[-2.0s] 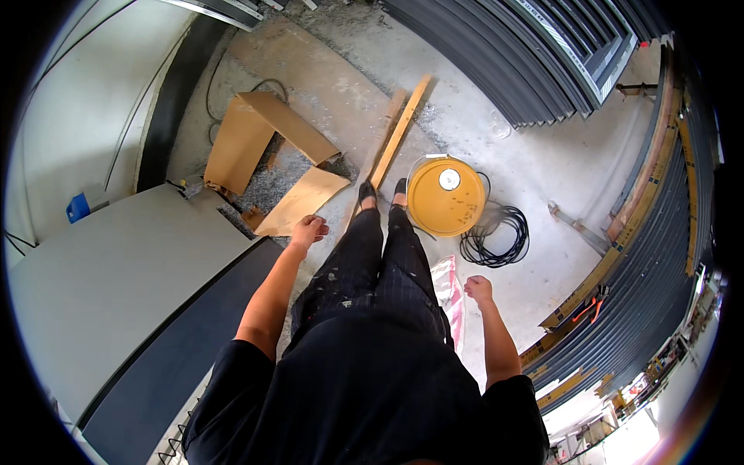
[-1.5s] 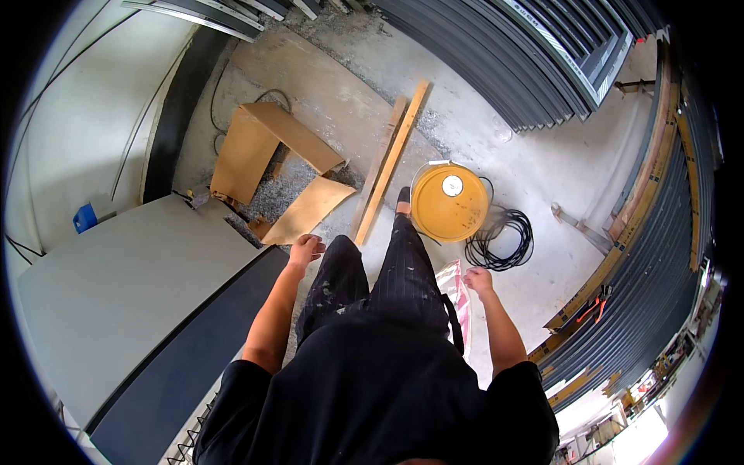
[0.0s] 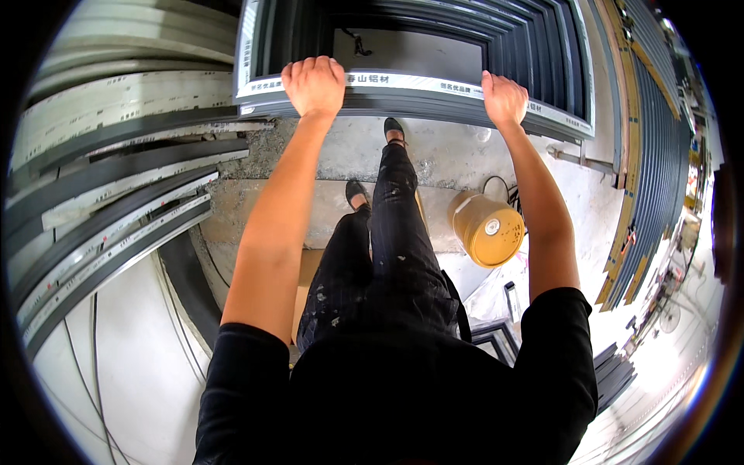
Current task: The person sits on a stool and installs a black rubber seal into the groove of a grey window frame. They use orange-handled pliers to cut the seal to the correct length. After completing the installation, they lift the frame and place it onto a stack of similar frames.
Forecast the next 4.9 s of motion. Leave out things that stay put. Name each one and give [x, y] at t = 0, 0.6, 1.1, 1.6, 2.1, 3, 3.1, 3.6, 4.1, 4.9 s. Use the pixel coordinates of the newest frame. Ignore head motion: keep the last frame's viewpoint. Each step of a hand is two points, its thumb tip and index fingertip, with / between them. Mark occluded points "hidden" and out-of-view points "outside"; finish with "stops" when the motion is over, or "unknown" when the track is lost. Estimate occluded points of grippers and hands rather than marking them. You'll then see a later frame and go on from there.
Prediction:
stack of grey window frames: [413, 70] [413, 84] [412, 84] [401, 55] [427, 41] [458, 46] [462, 48] [470, 45] [521, 114] [521, 114]
left hand: [333, 60]/[326, 63] [329, 66]/[326, 68] [330, 68]/[327, 70] [314, 64]/[312, 67] [283, 34]/[262, 38] [402, 33]/[373, 18] [404, 36]/[375, 20] [410, 39]/[381, 26] [476, 135]/[463, 125] [492, 240]/[490, 234]
right hand: [487, 74]/[489, 86] [487, 80]/[491, 91] [488, 80]/[492, 92] [478, 80]/[478, 92] [443, 181]/[448, 176] [404, 321]/[400, 319] [403, 321]/[397, 319] [415, 320]/[410, 319] [387, 316]/[382, 312] [407, 405]/[406, 404]

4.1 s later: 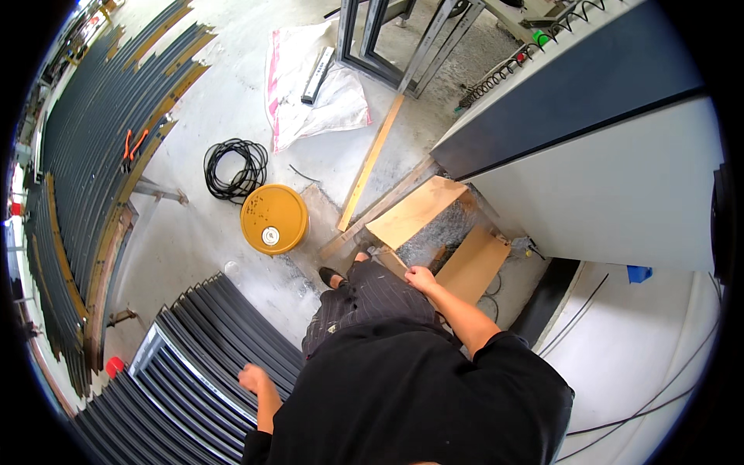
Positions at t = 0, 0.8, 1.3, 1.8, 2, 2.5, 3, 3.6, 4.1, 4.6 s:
left hand: [246, 368]/[250, 371] [273, 252]/[272, 254] [277, 118]/[279, 123] [294, 102]/[295, 111] [290, 105]/[290, 111] [322, 92]/[321, 98] [290, 108]/[290, 112] [318, 98]/[318, 104] [306, 91]/[305, 97] [318, 95]/[317, 101]
right hand: [405, 275]/[406, 276] [484, 185]/[484, 183] [595, 47]/[607, 39] [593, 41]/[604, 35] [594, 43]/[607, 40] [591, 39]/[604, 34] [593, 42]/[608, 39] [593, 41]/[608, 40] [597, 49]/[612, 49] [602, 57]/[615, 55]

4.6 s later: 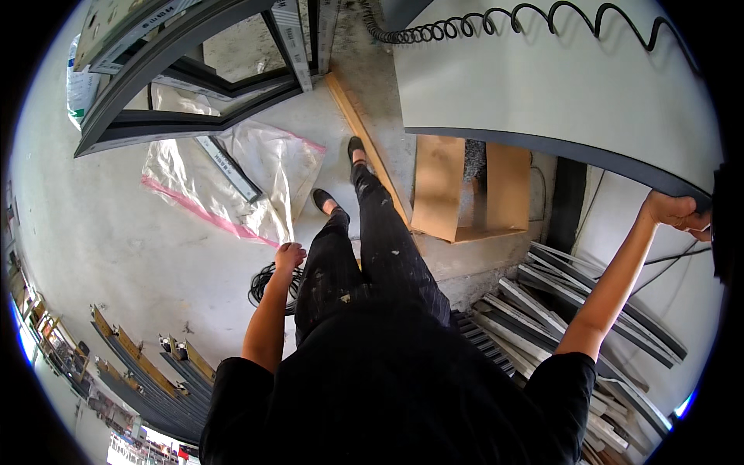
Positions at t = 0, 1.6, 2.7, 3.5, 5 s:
left hand: [297, 245]/[300, 244] [294, 228]/[297, 229] [292, 225]/[294, 225] [447, 207]/[443, 209] [523, 223]/[520, 222]
right hand: [692, 191]/[709, 193] [690, 195]/[708, 191] [689, 205]/[704, 192] [470, 332]/[468, 331] [398, 272]/[394, 267]

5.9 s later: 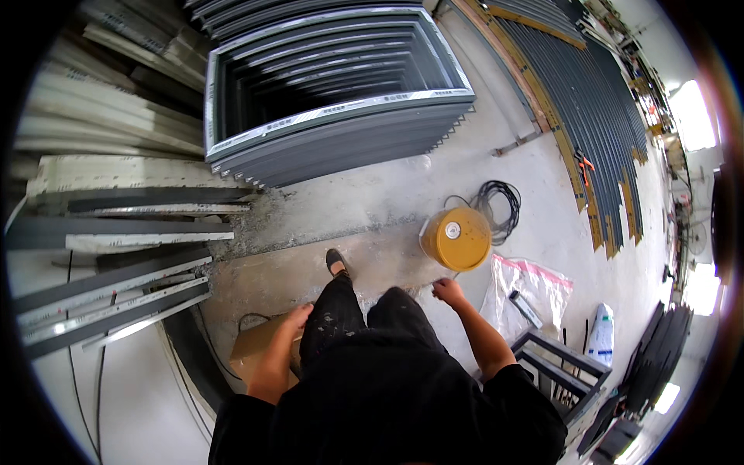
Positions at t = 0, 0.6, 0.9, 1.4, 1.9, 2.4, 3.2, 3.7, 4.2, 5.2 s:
stack of grey window frames: [337, 93] [337, 93] [337, 93] [334, 90] [336, 94] [344, 89] [352, 88] [406, 114] stops
yellow lidded bucket: [457, 238] [457, 238] [457, 238] [457, 238] [457, 238] [457, 238] [457, 238] [457, 238] [446, 236] [448, 263]
left hand: [311, 304]/[313, 312] [357, 119]/[353, 118] [403, 102]/[397, 99] [416, 106]/[408, 101] [435, 94]/[423, 107] [423, 106]/[419, 114] [437, 93]/[436, 99] [416, 109]/[414, 102] [397, 232]/[399, 235] [382, 228]/[390, 227]
right hand: [434, 285]/[435, 289] [438, 293]/[435, 297] [466, 229]/[462, 230] [472, 239]/[468, 241] [487, 191]/[484, 194] [460, 152]/[460, 155] [468, 187]/[469, 191] [457, 209]/[457, 210] [458, 227]/[443, 220] [461, 254]/[447, 245]

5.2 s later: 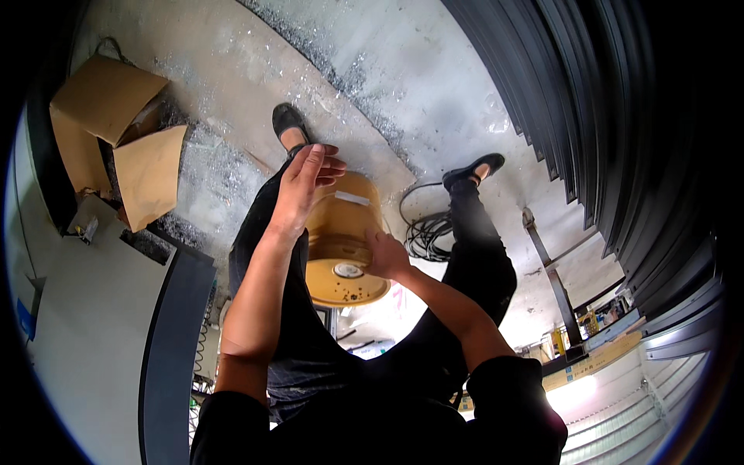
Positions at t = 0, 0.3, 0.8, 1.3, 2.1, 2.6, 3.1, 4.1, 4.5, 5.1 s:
stack of grey window frames: [604, 128] [604, 128] [604, 128] [604, 128] [630, 95] [646, 94] [609, 103] [524, 37] [512, 457] outside
yellow lidded bucket: [345, 242] [344, 235] [354, 227] [363, 232] stops
left hand: [317, 146]/[336, 152] [320, 88]/[337, 93] [388, 139]/[390, 129] unknown
right hand: [364, 268]/[370, 234] [362, 265]/[369, 236] [363, 259]/[371, 232] [495, 146]/[488, 142] [523, 93]/[517, 92] [521, 94]/[514, 97] [471, 111]/[460, 112] [417, 128]/[407, 120] [489, 153]/[485, 152] [520, 445]/[526, 455]

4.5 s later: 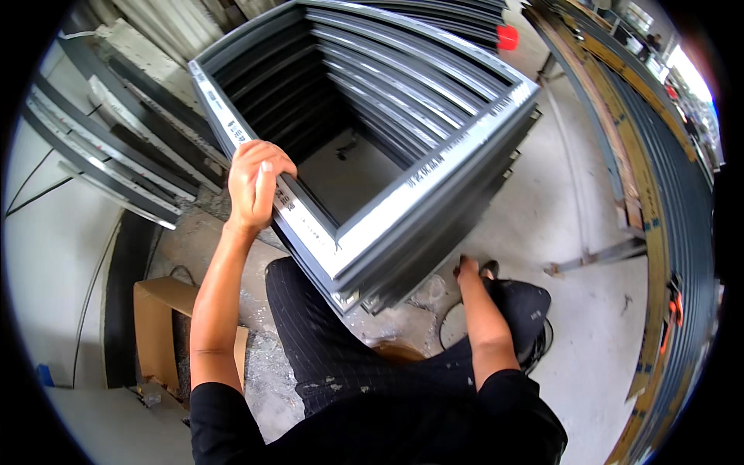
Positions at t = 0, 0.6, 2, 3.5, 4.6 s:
stack of grey window frames: [360, 151] [307, 182] [392, 132] [362, 137] [339, 161]
left hand: [275, 165]/[287, 176] [298, 150]/[303, 161] [277, 146]/[297, 166] [285, 145]/[301, 166] [241, 252]/[243, 233]
right hand: [463, 253]/[461, 256] [455, 176]/[456, 160] [399, 169]/[417, 182] [407, 169]/[421, 177] [479, 129]/[489, 144]

